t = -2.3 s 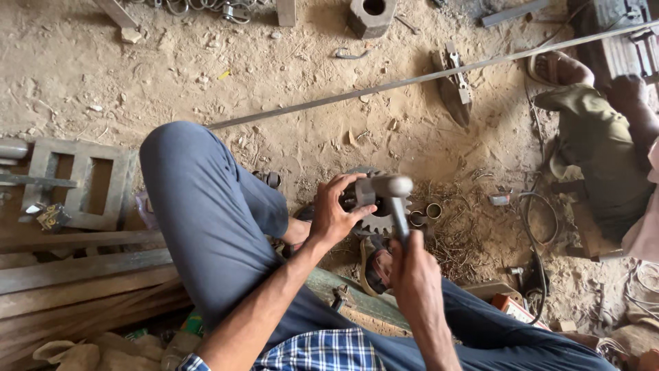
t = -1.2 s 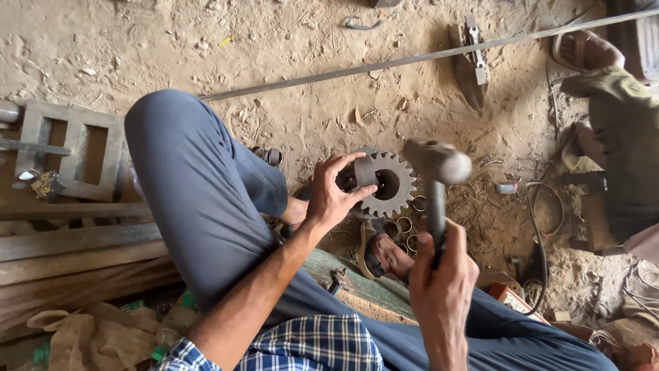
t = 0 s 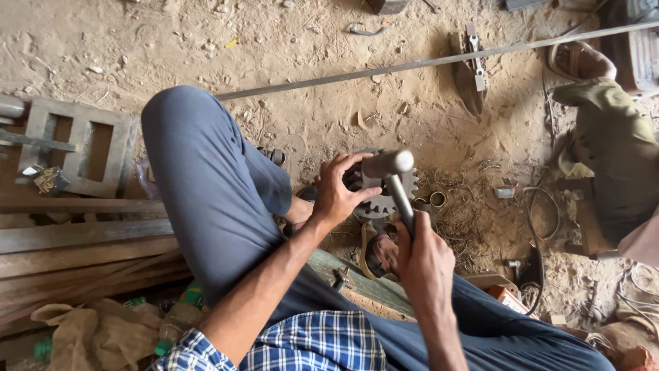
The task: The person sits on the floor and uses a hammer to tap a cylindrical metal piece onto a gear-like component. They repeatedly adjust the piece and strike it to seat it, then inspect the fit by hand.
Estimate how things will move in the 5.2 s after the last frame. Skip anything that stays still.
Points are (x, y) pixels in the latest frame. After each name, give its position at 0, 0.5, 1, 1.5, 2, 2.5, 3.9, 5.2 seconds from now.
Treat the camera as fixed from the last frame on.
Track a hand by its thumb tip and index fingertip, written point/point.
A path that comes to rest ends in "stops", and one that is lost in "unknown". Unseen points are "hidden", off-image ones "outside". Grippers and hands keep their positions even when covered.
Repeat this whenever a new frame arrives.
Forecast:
ball-peen hammer: (397, 191) (401, 209) (401, 215) (397, 215) (427, 203) (415, 197) (394, 189) (413, 186)
short metal ring sleeve: (370, 176) (349, 158) (358, 163) (368, 162) (368, 167) (366, 171) (366, 167) (370, 163)
left hand: (378, 192)/(364, 156) (365, 167)/(353, 150) (339, 164)/(364, 136) (376, 180)/(371, 146) (378, 183)/(365, 150) (377, 184)/(365, 153) (382, 183)/(369, 150) (383, 181)/(366, 147)
right hand: (401, 223)/(406, 223) (405, 239)/(415, 234) (402, 250)/(409, 252) (409, 236)/(389, 250) (429, 233)/(426, 253) (416, 223)/(419, 229) (401, 217)/(410, 226) (420, 217)/(420, 226)

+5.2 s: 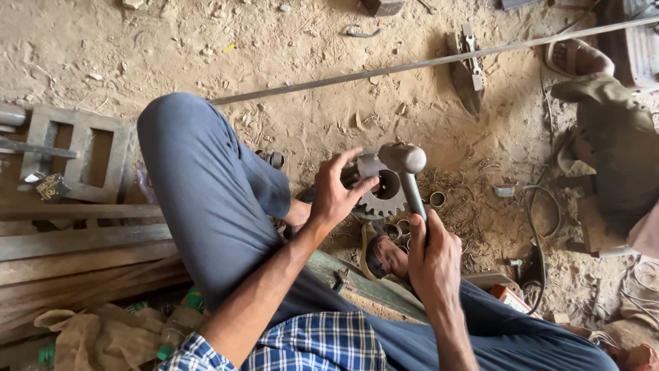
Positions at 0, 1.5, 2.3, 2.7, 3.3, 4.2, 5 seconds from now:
ball-peen hammer: (411, 188) (396, 183) (430, 188) (410, 210) (399, 212) (411, 213) (412, 206)
short metal ring sleeve: (368, 166) (366, 171) (364, 156) (352, 158) (357, 164) (372, 173) (373, 174)
left hand: (381, 183)/(363, 150) (375, 188)/(367, 155) (364, 173)/(359, 139) (331, 156)/(366, 141) (343, 173)/(360, 146) (385, 186)/(372, 157) (384, 191)/(367, 158)
right hand: (418, 218)/(418, 227) (406, 211)/(408, 228) (432, 216)/(424, 236) (416, 234)/(407, 250) (404, 238)/(409, 253) (417, 239)/(413, 256) (412, 241)/(427, 230)

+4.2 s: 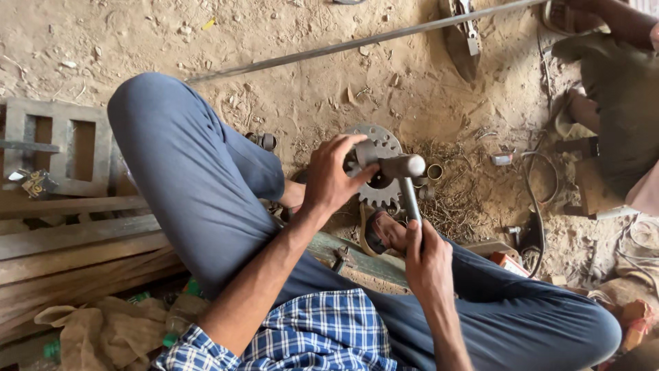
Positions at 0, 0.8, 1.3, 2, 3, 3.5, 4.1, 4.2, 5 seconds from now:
ball-peen hammer: (408, 193) (408, 185) (391, 193) (405, 180) (397, 175) (407, 160) (398, 180) (412, 177) (408, 182)
short metal ring sleeve: (366, 154) (366, 154) (353, 161) (358, 156) (363, 156) (362, 150) (356, 158) (364, 152) (363, 156)
left hand: (379, 166)/(365, 136) (378, 172)/(359, 138) (372, 175)/(360, 140) (368, 173)/(357, 135) (358, 166)/(353, 148) (355, 165)/(348, 151) (358, 165)/(354, 150) (356, 166)/(353, 151) (361, 170)/(354, 147)
right hand: (415, 219)/(412, 236) (409, 223)/(425, 210) (400, 226)/(404, 241) (412, 212)/(421, 207) (403, 201)/(403, 210) (415, 196)/(410, 213) (408, 205)/(408, 219) (414, 206)/(405, 218) (409, 211)/(413, 230)

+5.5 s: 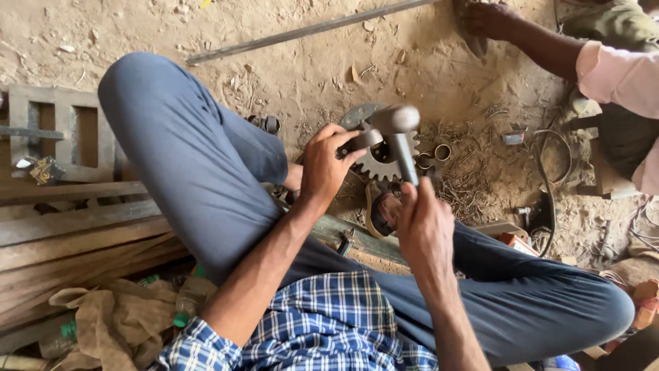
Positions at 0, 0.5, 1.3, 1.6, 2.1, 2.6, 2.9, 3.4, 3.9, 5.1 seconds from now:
ball-peen hammer: (404, 155) (403, 148) (422, 154) (414, 142) (416, 131) (405, 131) (387, 148) (397, 149) (401, 169) (401, 170)
short metal ring sleeve: (364, 139) (358, 135) (364, 139) (365, 136) (360, 134) (360, 134) (358, 138) (361, 141) (356, 137) (352, 118)
left hand: (362, 152)/(356, 132) (364, 149)/(353, 135) (363, 153)/(351, 138) (367, 155)/(351, 133) (360, 152)/(349, 133) (356, 149)/(348, 131) (355, 151)/(348, 135) (358, 154)/(348, 137) (357, 149)/(349, 136) (340, 126)/(336, 110)
right hand: (408, 184)/(405, 196) (408, 177)/(399, 195) (426, 189)/(429, 201) (420, 182)/(418, 198) (420, 176)/(424, 177) (412, 175)/(417, 183) (394, 185)/(403, 181) (407, 180)/(406, 191) (401, 196)/(409, 198) (401, 203)/(417, 200)

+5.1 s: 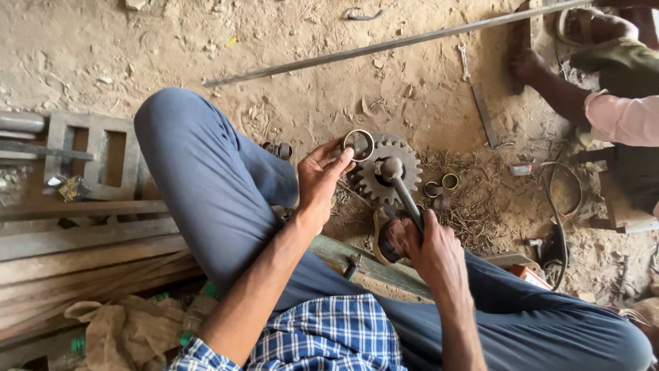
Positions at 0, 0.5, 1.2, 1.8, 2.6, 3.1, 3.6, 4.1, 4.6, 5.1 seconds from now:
ball-peen hammer: (405, 195) (404, 195) (391, 201) (395, 209) (422, 227) (436, 212) (442, 209) (435, 207) (436, 204) (436, 202)
short metal ring sleeve: (358, 145) (347, 139) (264, 126) (192, 193) hidden hidden hidden hidden hidden hidden
left hand: (347, 153)/(343, 138) (347, 156)/(332, 140) (260, 143)/(265, 105) (210, 186)/(189, 175) (337, 141)/(340, 144) (411, 166)/(408, 161) (418, 164)/(425, 150) (411, 163)/(419, 152) (431, 179)/(425, 139) (431, 168)/(421, 145)
right hand: (407, 226)/(422, 223) (405, 228)/(419, 216) (403, 237)/(415, 210) (404, 237)/(421, 220) (563, 243)/(532, 233) (450, 228)/(452, 229) (429, 215)/(434, 214) (443, 208)/(444, 208) (437, 205)/(438, 202) (422, 207)/(423, 203)

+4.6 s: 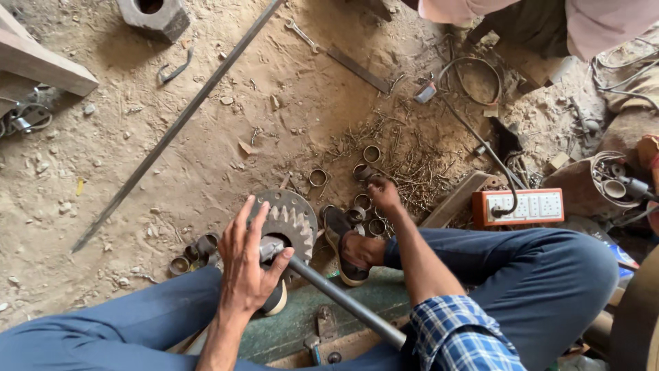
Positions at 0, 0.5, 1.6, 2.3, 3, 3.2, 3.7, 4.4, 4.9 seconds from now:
short metal ring sleeve: (362, 202) (360, 203) (292, 254) (278, 262) (280, 266) (280, 267) (283, 265) (287, 267) (287, 270)
left hand: (292, 250)/(264, 204) (281, 243)/(268, 210) (283, 316)/(292, 267) (283, 315)/(285, 271) (286, 324)/(283, 279) (284, 328)/(284, 283) (288, 339)/(277, 285) (277, 345)/(279, 289) (276, 350)/(277, 293)
right hand: (368, 183)/(368, 177) (358, 192)/(358, 186) (287, 351)/(285, 330) (288, 339)/(293, 324) (288, 345)/(294, 333) (289, 344)/(299, 335) (287, 335)/(307, 334) (288, 342)/(291, 331) (285, 347)/(302, 340)

